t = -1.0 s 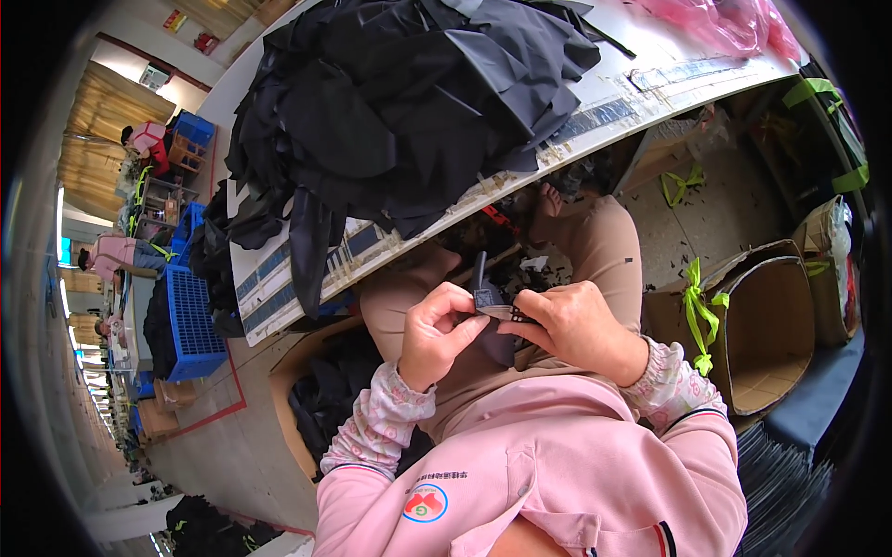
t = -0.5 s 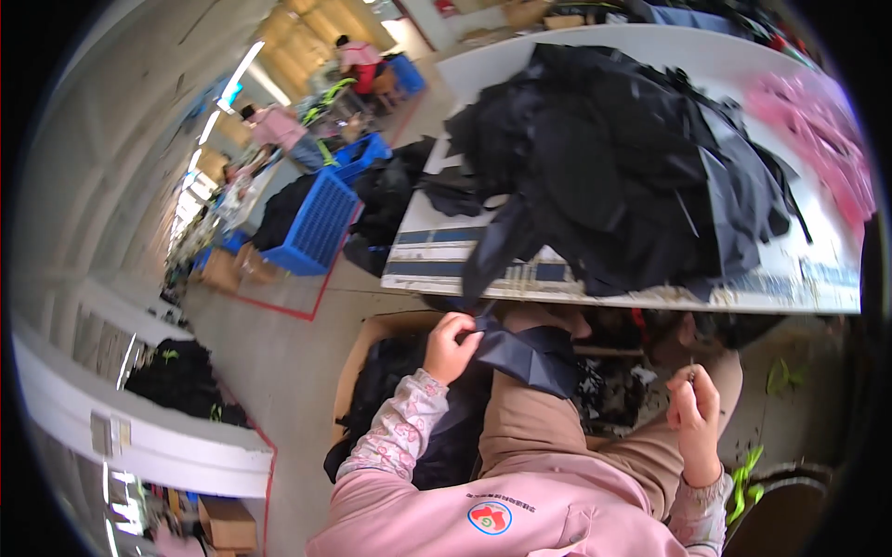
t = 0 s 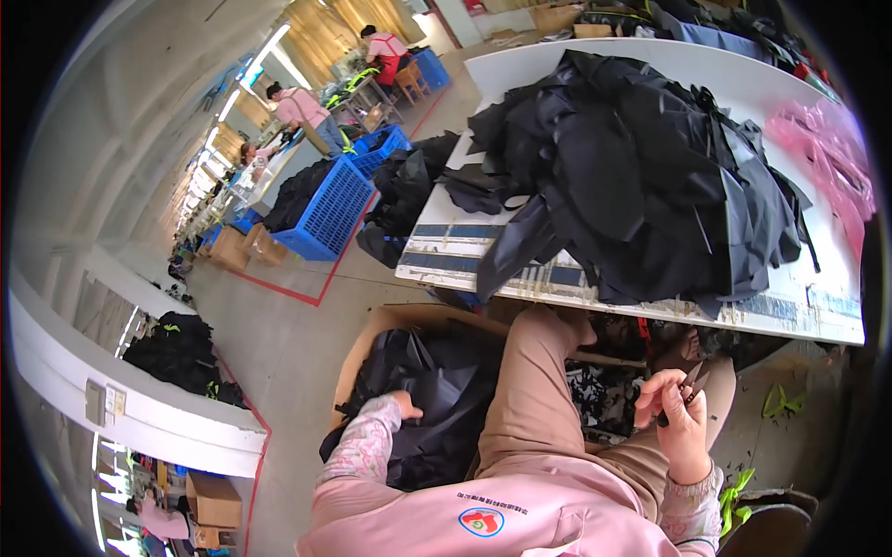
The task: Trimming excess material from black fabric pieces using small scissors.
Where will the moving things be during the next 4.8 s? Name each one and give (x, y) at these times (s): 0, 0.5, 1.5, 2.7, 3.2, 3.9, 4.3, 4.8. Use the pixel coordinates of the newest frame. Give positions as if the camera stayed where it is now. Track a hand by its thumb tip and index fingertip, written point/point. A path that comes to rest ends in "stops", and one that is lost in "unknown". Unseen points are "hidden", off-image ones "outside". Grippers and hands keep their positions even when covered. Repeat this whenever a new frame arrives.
small scissors: (690, 386) (724, 537) hidden (675, 360) (650, 363) (698, 358) (723, 354) (728, 358)
black fabric piece: hidden hidden (636, 309) (644, 333) (623, 327) (628, 355) (647, 377) (656, 365)
left hand: (424, 415)/(409, 405) (591, 252)/(586, 231) (658, 370)/(659, 363) (642, 357)/(646, 349) (629, 366)/(624, 354) (608, 378)/(622, 351) (607, 374)/(617, 357) (615, 364)/(612, 334)
right hand: (672, 386)/(648, 392) outside (655, 378)/(687, 346) (679, 365)/(673, 351) (631, 368)/(652, 345) (685, 344)/(687, 342) (703, 353)/(699, 361) (706, 357)/(716, 348)

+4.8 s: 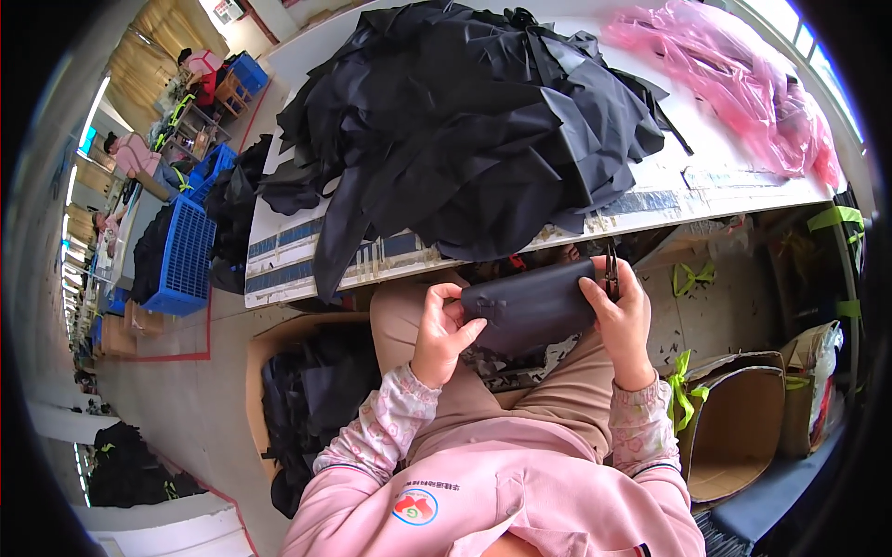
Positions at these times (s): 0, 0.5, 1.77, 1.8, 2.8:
small scissors: (612, 274) (527, 328) (541, 317) (541, 317) (525, 341)
black fabric piece: (530, 308) (512, 332) (519, 351) (519, 352) (506, 310)
left hand: (483, 322)/(468, 292) (493, 332)/(496, 311) (510, 358)/(511, 341) (510, 358)/(511, 342) (492, 328)/(489, 314)
right hand: (585, 282)/(595, 268) (518, 335)/(528, 302) (524, 333)/(534, 331) (524, 333)/(533, 330) (514, 357)/(520, 363)

